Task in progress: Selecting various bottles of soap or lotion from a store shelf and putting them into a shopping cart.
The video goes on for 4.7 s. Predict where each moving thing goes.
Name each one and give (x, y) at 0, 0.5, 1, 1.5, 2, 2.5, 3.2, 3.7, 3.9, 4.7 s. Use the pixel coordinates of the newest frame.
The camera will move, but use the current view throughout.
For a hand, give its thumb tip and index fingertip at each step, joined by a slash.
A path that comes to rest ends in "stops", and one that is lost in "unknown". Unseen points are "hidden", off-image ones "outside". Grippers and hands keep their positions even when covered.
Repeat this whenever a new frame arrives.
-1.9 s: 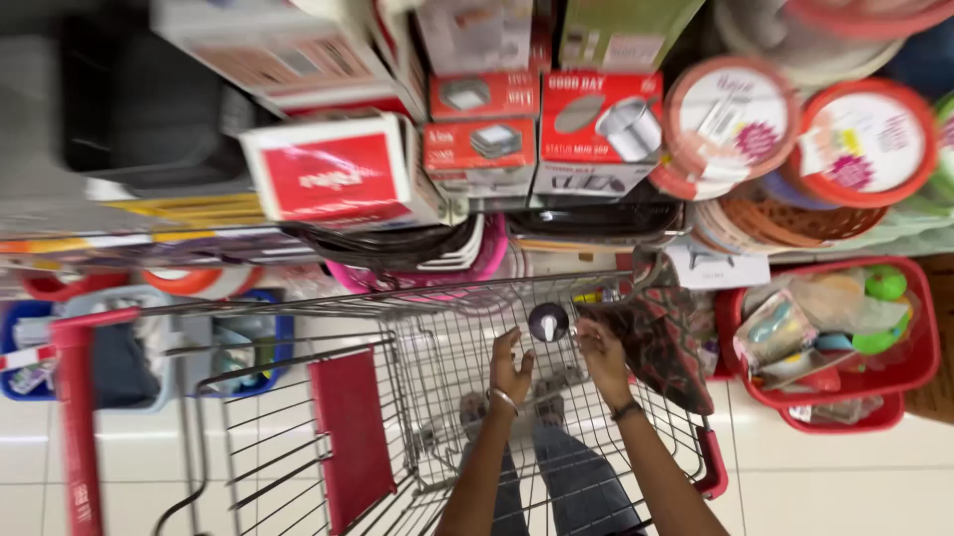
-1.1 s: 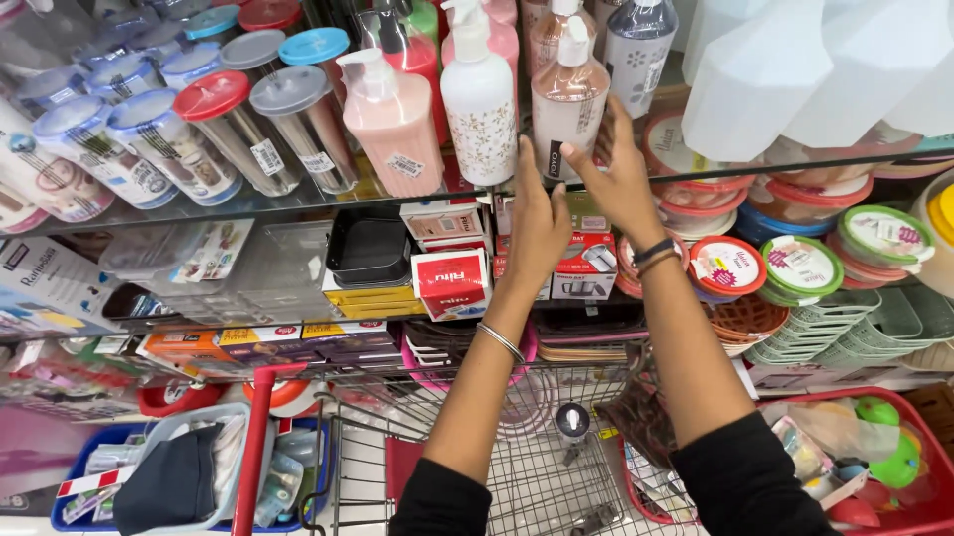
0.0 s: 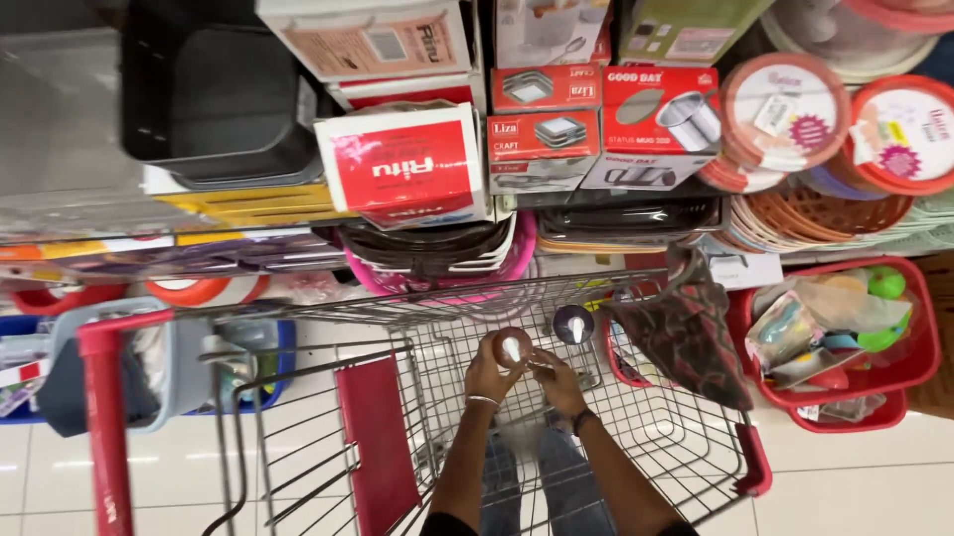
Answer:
peach clear pump bottle: (511, 348) (513, 331) (516, 328) stops
blue-grey clear pump bottle: outside outside outside outside outside outside (769, 267) (587, 354) (571, 355) (579, 351)
left hand: (530, 367)/(500, 334) (517, 358)/(496, 317) (569, 306)/(559, 275) outside outside outside (684, 300)/(674, 192) (572, 375)/(560, 343) (560, 373)/(549, 345) (564, 326)/(568, 302)
right hand: (535, 370)/(532, 351) (534, 361)/(531, 342) (628, 305)/(617, 277) outside outside outside (747, 332)/(873, 181) (590, 389)/(598, 335) (581, 373)/(578, 333) (638, 308)/(634, 282)

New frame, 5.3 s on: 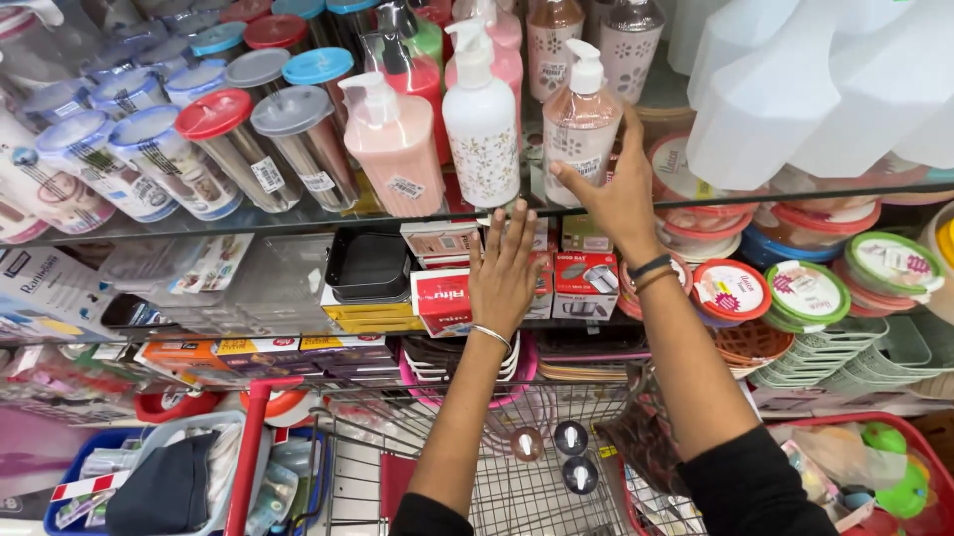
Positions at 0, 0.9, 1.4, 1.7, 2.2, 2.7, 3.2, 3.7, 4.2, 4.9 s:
peach clear pump bottle: (578, 137) (537, 459) (538, 478) stops
white floral pump bottle: (481, 131) (481, 131) (481, 131) (481, 131) (481, 131) (496, 128) (475, 372) (483, 453) (487, 438) (487, 438)
left hand: (546, 256)/(531, 210) (523, 477)/(523, 462) (534, 500)/(524, 481) (522, 497)/(512, 478) (486, 313)/(472, 283) (473, 252)/(460, 207) (490, 409)/(456, 331) (502, 479)/(478, 438) (496, 472)/(476, 439) (496, 285)/(473, 242)
right hand: (553, 168)/(617, 97) (536, 499)/(550, 450) (552, 507)/(553, 488) (546, 506)/(548, 500) (533, 287)/(537, 268) (477, 167)/(538, 105) (491, 412)/(520, 352) (506, 489)/(514, 473) (509, 485)/(513, 474) (536, 254)/(546, 234)

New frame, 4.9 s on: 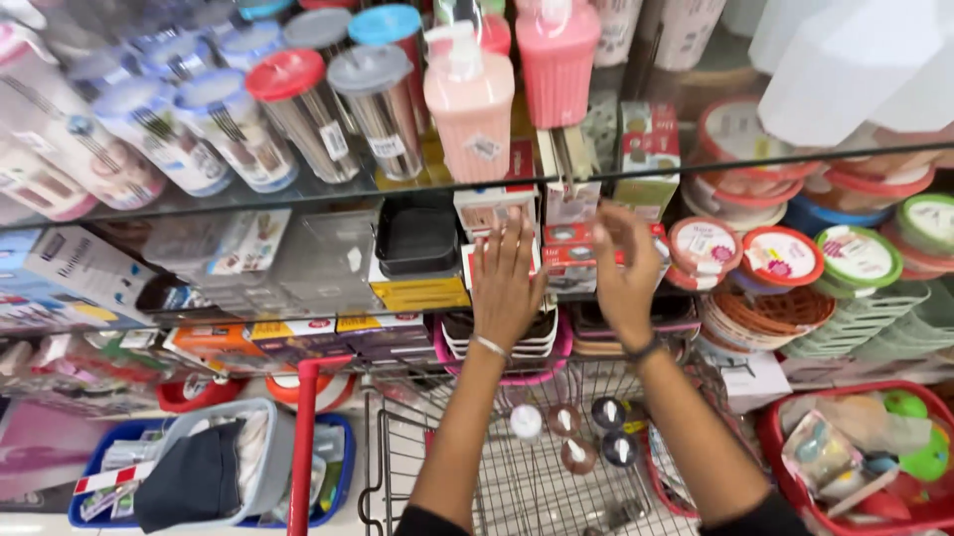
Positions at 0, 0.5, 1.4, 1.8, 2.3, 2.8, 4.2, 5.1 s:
bright pink pump bottle: (558, 63) (550, 57) (532, 402) (535, 478) (542, 488) (517, 448) stops
bright pink pump bottle: outside outside outside outside outside outside (525, 74) (558, 270)
pale pink pump bottle: (470, 113) (470, 113) (470, 113) (470, 113) (470, 113) (470, 113) (457, 128) (456, 125)
left hand: (548, 266)/(526, 222) (522, 227)/(491, 185) (539, 443)/(509, 398) (537, 499)/(520, 471) (528, 514)/(517, 484) (517, 329)/(514, 307) (497, 166)/(448, 145) (505, 321)/(484, 280)
right hand: (597, 231)/(605, 211) (518, 115)/(610, 47) (536, 455)/(553, 402) (555, 504)/(572, 469) (560, 509)/(561, 505) (565, 347)/(563, 338) (513, 122)/(575, 43) (542, 308)/(618, 235)

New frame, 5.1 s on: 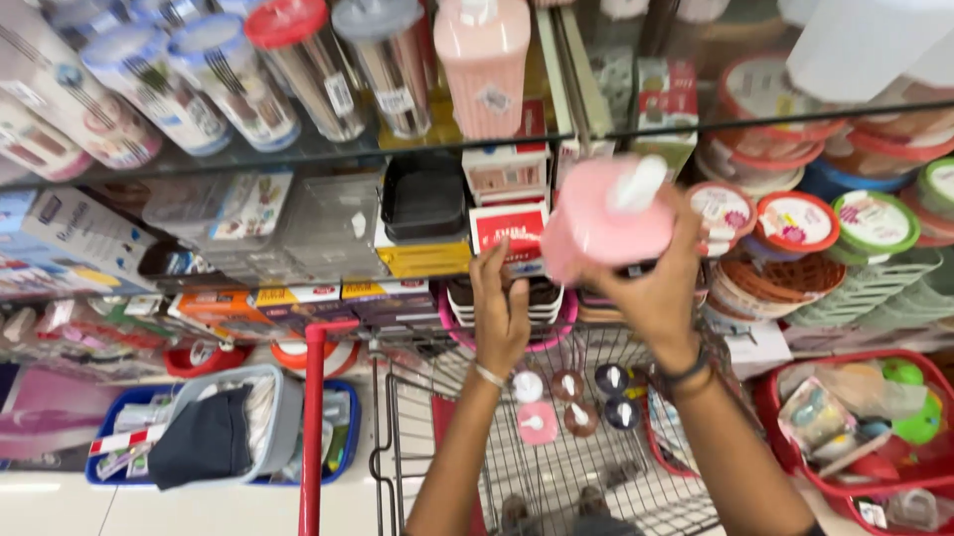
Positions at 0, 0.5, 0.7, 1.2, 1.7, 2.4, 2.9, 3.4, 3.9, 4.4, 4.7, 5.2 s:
bright pink pump bottle: (608, 220) (541, 439) (551, 474) (560, 478) (538, 459) stops
pale pink pump bottle: (483, 67) (483, 67) (483, 67) (483, 67) (483, 67) (502, 53) (584, 312) (579, 465) (566, 500) (581, 505) (578, 462) (578, 462)
left hand: (529, 282)/(506, 239) (527, 445)/(531, 439) (534, 477)/(537, 470) (541, 484)/(533, 470) (504, 321)/(490, 296) (481, 183)/(449, 132) (527, 332)/(538, 312) (558, 472)/(558, 454) (562, 523)/(551, 501) (567, 516)/(566, 515) (567, 450)/(568, 434) (641, 240)/(638, 210)
right hand: (572, 267)/(662, 186) (563, 449)/(563, 429) (570, 474)/(567, 455) (584, 474)/(586, 466) (562, 314)/(559, 297) (472, 96)/(549, 4) (570, 360)/(603, 284) (599, 459)/(589, 445) (582, 501)/(579, 486) (600, 500)/(597, 498) (600, 435)/(594, 423) (676, 229)/(672, 213)

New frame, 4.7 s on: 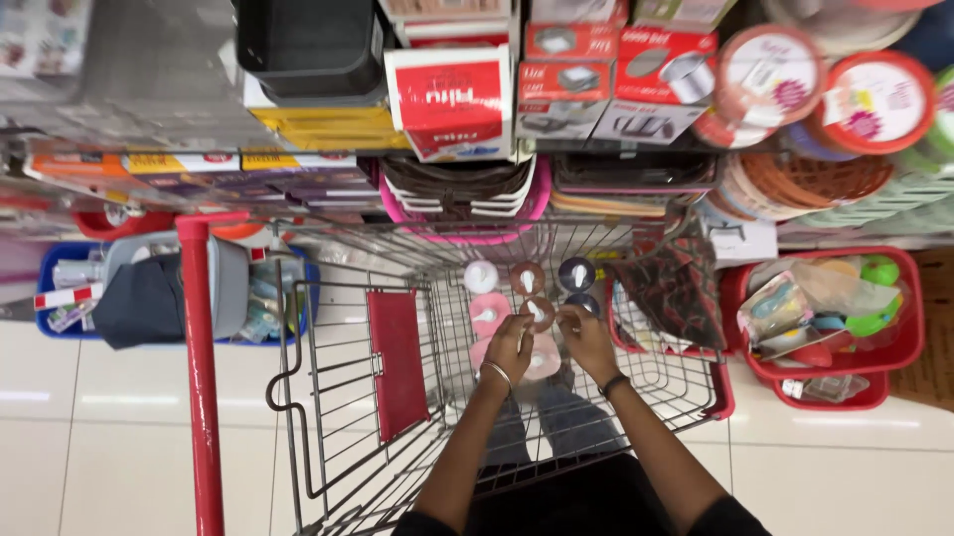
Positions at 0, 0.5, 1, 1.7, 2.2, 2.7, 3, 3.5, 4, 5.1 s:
purple clear pump bottle: outside outside outside outside (637, 262) (578, 339) (572, 342) (583, 343) stops
left hand: (528, 334)/(531, 318) (655, 97)/(662, 41) outside outside (589, 251)/(606, 225) (561, 325)/(579, 333) (568, 333)/(566, 333) (631, 138)/(629, 96) outside outside
right hand: (565, 320)/(561, 307) (713, 81)/(713, 54) outside outside (611, 291)/(673, 225) (576, 355)/(578, 320) (582, 351)/(581, 322) (688, 169)/(697, 132) outside outside

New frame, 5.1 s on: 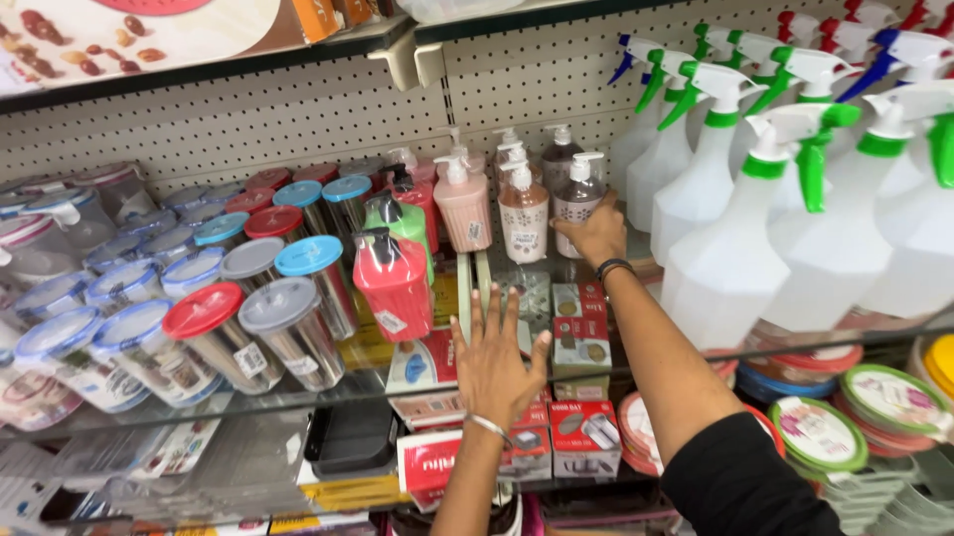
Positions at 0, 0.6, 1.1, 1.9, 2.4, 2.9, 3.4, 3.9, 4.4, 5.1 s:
purple clear pump bottle: (580, 211) (644, 486) outside outside hidden hidden hidden hidden outside outside
purple clear pump bottle: (559, 164) (559, 164) (559, 164) (559, 164) (559, 164) (559, 164) (559, 181) (595, 192) outside outside
left hand: (548, 332)/(509, 287) (599, 499)/(589, 432) outside outside outside (542, 336)/(502, 288) (551, 355)/(497, 309) (545, 337)/(508, 295) (580, 531)/(564, 473) outside
right hand: (553, 224)/(606, 194) (601, 498)/(675, 416) outside outside outside (555, 215)/(581, 207) (546, 193)/(601, 160) (564, 198)/(626, 165) outside/(644, 486) outside

